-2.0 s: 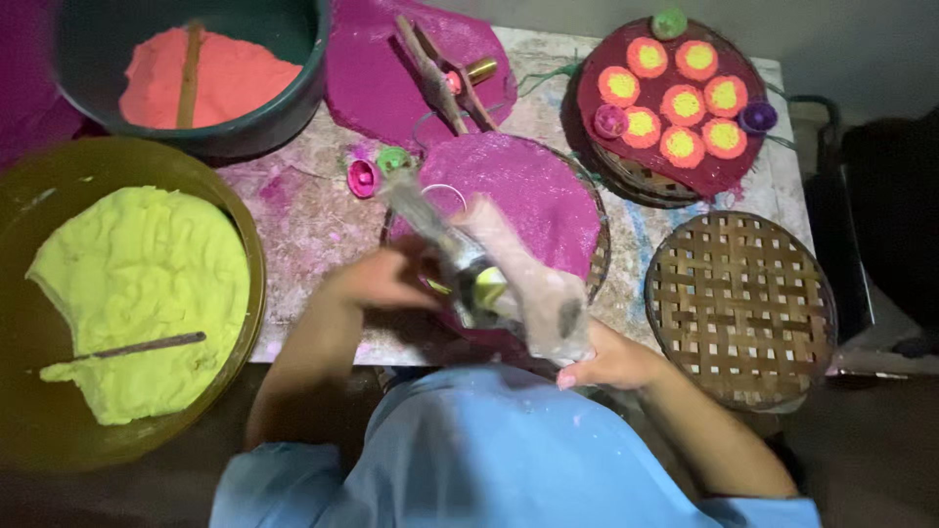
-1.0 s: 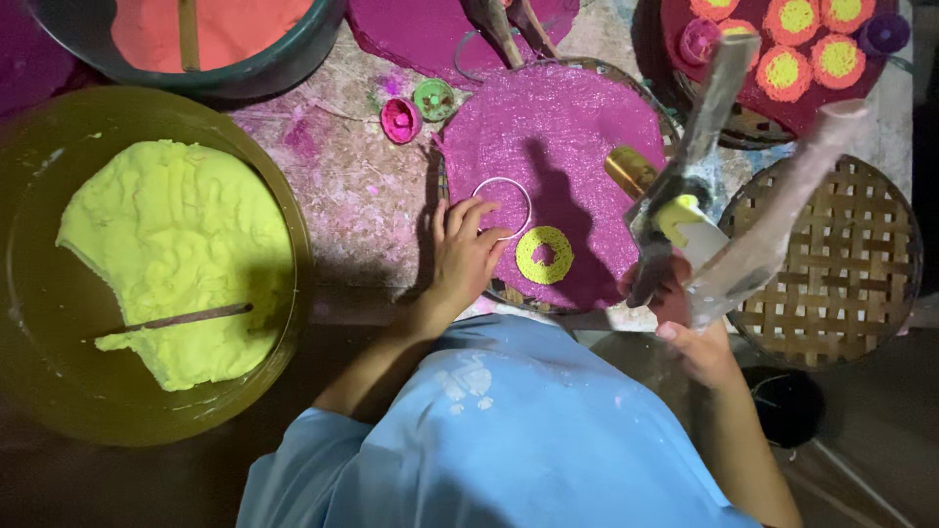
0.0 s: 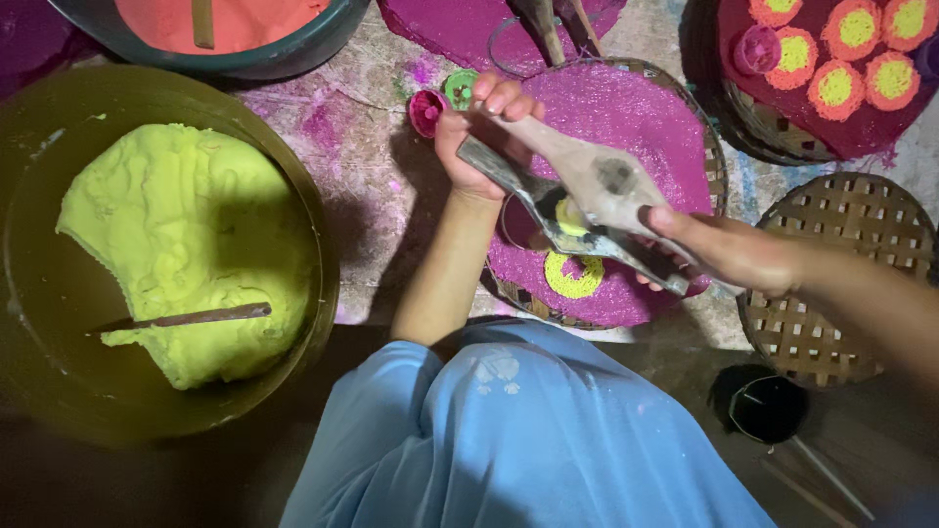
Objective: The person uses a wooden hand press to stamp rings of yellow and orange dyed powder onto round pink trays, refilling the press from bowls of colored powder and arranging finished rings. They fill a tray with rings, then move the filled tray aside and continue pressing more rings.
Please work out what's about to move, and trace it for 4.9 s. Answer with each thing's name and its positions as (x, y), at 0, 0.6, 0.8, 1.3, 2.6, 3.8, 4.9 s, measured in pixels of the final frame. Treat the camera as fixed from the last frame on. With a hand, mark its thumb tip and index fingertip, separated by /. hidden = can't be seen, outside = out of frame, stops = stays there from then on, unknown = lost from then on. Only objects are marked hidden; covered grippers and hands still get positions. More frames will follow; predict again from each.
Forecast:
wooden hand press with brass cylinder: (584, 205) (584, 189) (569, 175) (616, 208) (614, 155) (576, 130) (788, 265)
thin white plastic ring: (525, 221) (525, 221) (525, 221) (525, 221) hidden hidden (566, 262)
left hand: (456, 115)/(477, 96) (457, 84)/(485, 94) (443, 66)/(474, 77) (505, 108)/(560, 105) (459, 28)/(539, 23) (463, 34)/(482, 55) (556, 293)/(555, 209)
right hand: (651, 216)/(644, 245) (630, 207)/(637, 243) (609, 202)/(610, 219) (684, 240)/(669, 267) (680, 164)/(642, 211) (629, 148)/(638, 186) (818, 338)/(740, 306)

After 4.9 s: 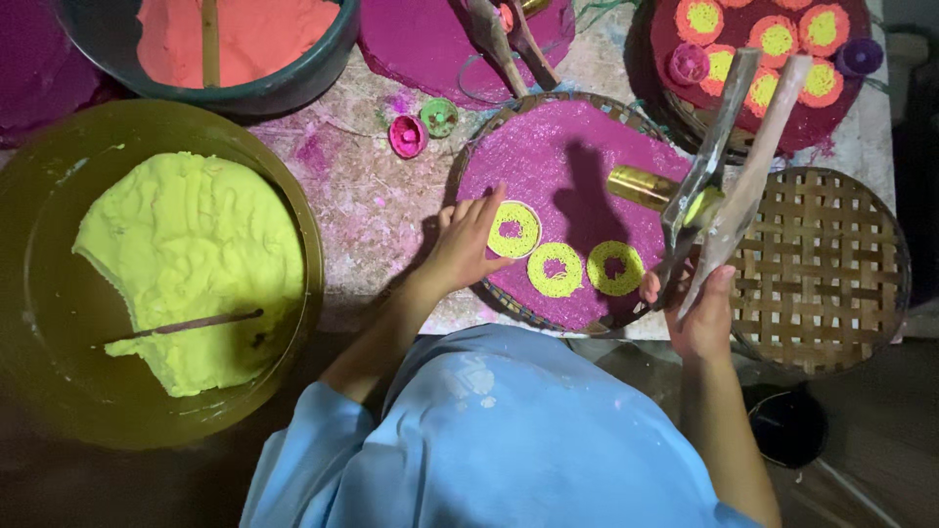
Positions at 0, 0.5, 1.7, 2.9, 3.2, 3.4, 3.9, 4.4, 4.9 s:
wooden hand press with brass cylinder: (704, 210) (713, 211) (507, 125) (674, 119) (744, 189) (776, 216) (628, 357) (369, 436) outside
thin white plastic ring: (512, 229) (509, 225) (503, 153) (514, 165) (520, 159) (564, 130) (566, 119) stops
left hand: (511, 266)/(500, 183) (511, 260)/(509, 169) (382, 52)/(421, 75) (535, 176)/(497, 112) (540, 181)/(497, 104) (581, 167)/(554, 71) (643, 354)/(676, 307) (320, 415)/(324, 387) (19, 449)/(57, 395)
right hand: (736, 271)/(673, 257) (744, 274)/(678, 255) (544, 126)/(559, 161) (714, 161)/(673, 205) (765, 243)/(706, 252) (791, 276)/(729, 277) (728, 410)/(756, 334) (469, 454)/(482, 397) outside

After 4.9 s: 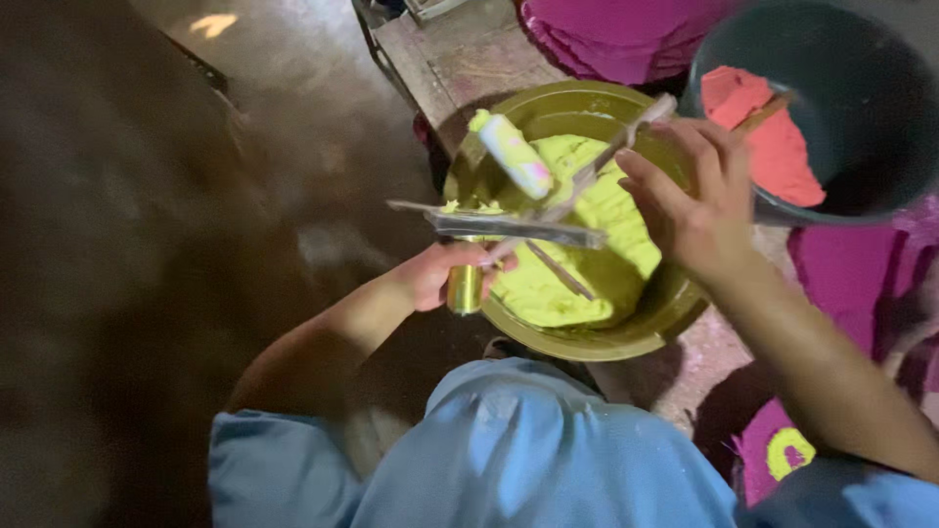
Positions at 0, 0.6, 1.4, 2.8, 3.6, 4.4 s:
wooden hand press with brass cylinder: (491, 220) (442, 176) (495, 171) (549, 170) (512, 117) (530, 141)
thin dark spatula stick: (558, 270) (640, 212) (590, 212) (688, 199) (613, 250) (603, 182)
left hand: (483, 257)/(513, 248) (469, 204)/(448, 134) (505, 215)/(499, 157) (536, 214)/(552, 153) (536, 160)/(540, 124) (538, 154)/(521, 98)
right hand: (633, 193)/(632, 164) (661, 235)/(652, 221) (597, 227)/(601, 198) (706, 233)/(703, 200) (640, 269)/(627, 246) (639, 235)/(626, 189)

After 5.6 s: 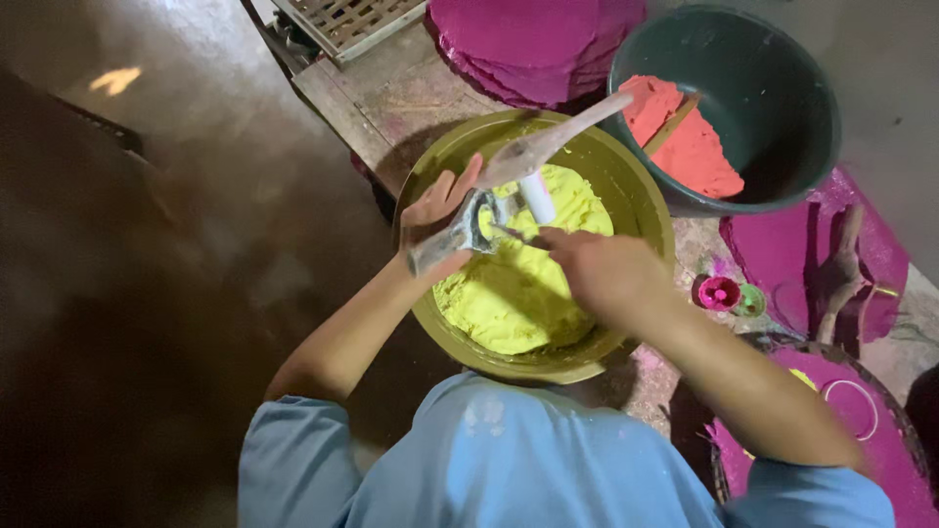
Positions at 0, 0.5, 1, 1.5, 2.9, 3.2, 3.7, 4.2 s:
wooden hand press with brass cylinder: (491, 210) (412, 161) (780, 424) outside outside outside (907, 483) (871, 455)
round woven tray with pink mesh liner: (822, 437) (822, 437) (822, 437) (822, 437) (791, 463) (833, 470) stops
thin dark spatula stick: (525, 238) (495, 261) (532, 294) stops
left hand: (473, 225)/(473, 154) (433, 202)/(431, 182) (709, 429)/(725, 391) outside (701, 470)/(671, 418) (812, 439)/(820, 399) (865, 311)/(882, 350) (820, 306)/(822, 337)
right hand: (563, 264)/(548, 238) (557, 248)/(537, 215) outside outside outside outside outside (915, 495)/(874, 520)

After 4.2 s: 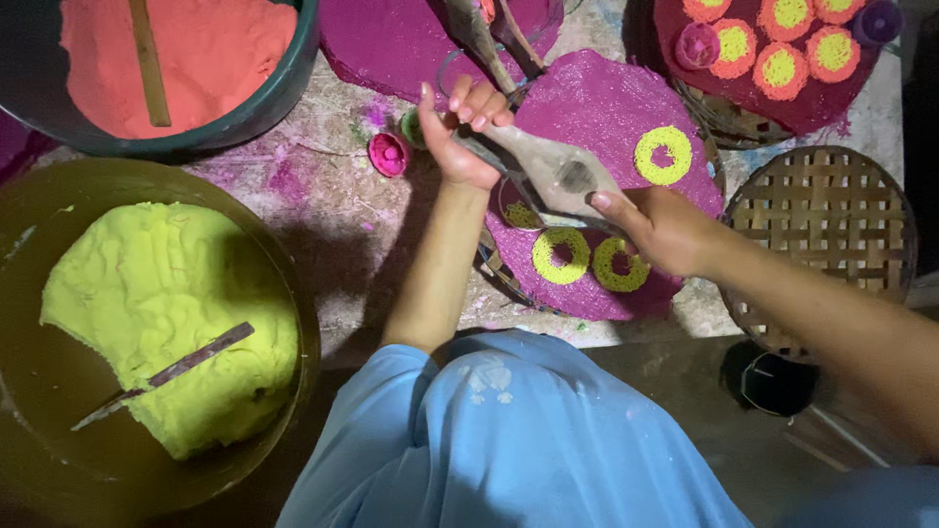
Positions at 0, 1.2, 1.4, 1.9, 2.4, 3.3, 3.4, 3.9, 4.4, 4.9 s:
wooden hand press with brass cylinder: (560, 183) (738, 166) (761, 212) (802, 291) (650, 442) outside outside (1, 441) (10, 434) outside
thin white plastic ring: (522, 201) (527, 200) (526, 196) (598, 211) (588, 189) stops
thin dark spatula stick: (167, 374) (167, 374) (167, 374) (167, 374) (167, 374) (167, 374) (166, 367) (159, 341) (101, 352) (192, 413)
left hand: (423, 83)/(452, 111) (525, 244)/(530, 153) (528, 231)/(528, 138) (600, 252)/(640, 159) (641, 419)/(667, 391) outside/(100, 473) outside/(57, 499) (35, 416)/outside (43, 404)/outside (12, 414)/outside
right hand: (598, 196)/(609, 223) (798, 223)/(717, 220) (816, 278)/(727, 261) (821, 363)/(736, 331) (747, 464)/(758, 395) (136, 300)/(127, 335) (1, 316)/outside (210, 325)/(194, 304) (144, 324)/(134, 315) (221, 399)/(221, 386)

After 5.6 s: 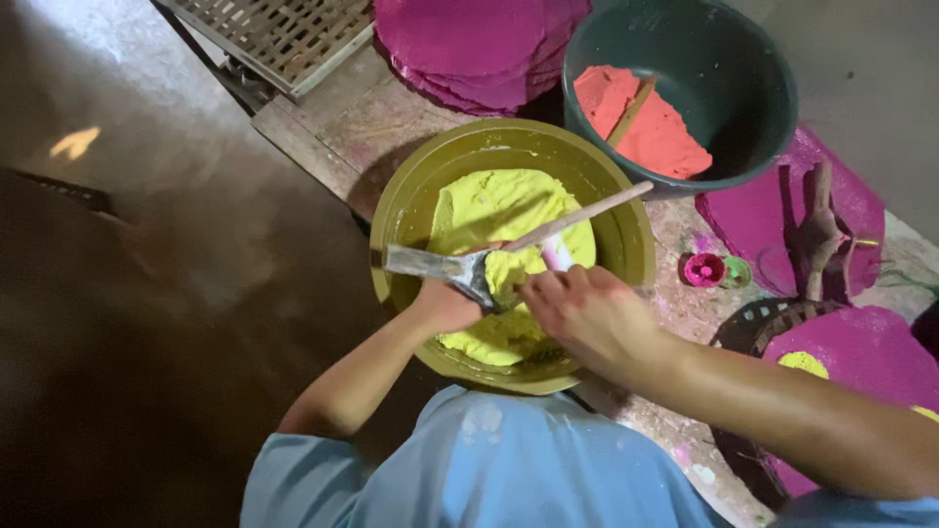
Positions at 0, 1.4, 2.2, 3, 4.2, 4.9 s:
wooden hand press with brass cylinder: (491, 267) (447, 193) (420, 152) outside outside (934, 487)
thin dark spatula stick: (525, 286) (488, 231) (483, 263) (500, 285) stops
left hand: (508, 284)/(500, 236) (464, 203)/(428, 156) (443, 199)/(446, 187) outside/(819, 524) (927, 367)/outside (873, 346)/(900, 359)
right hand: (553, 309)/(528, 279) (513, 264)/(502, 227) (520, 274)/(502, 236) outside outside outside

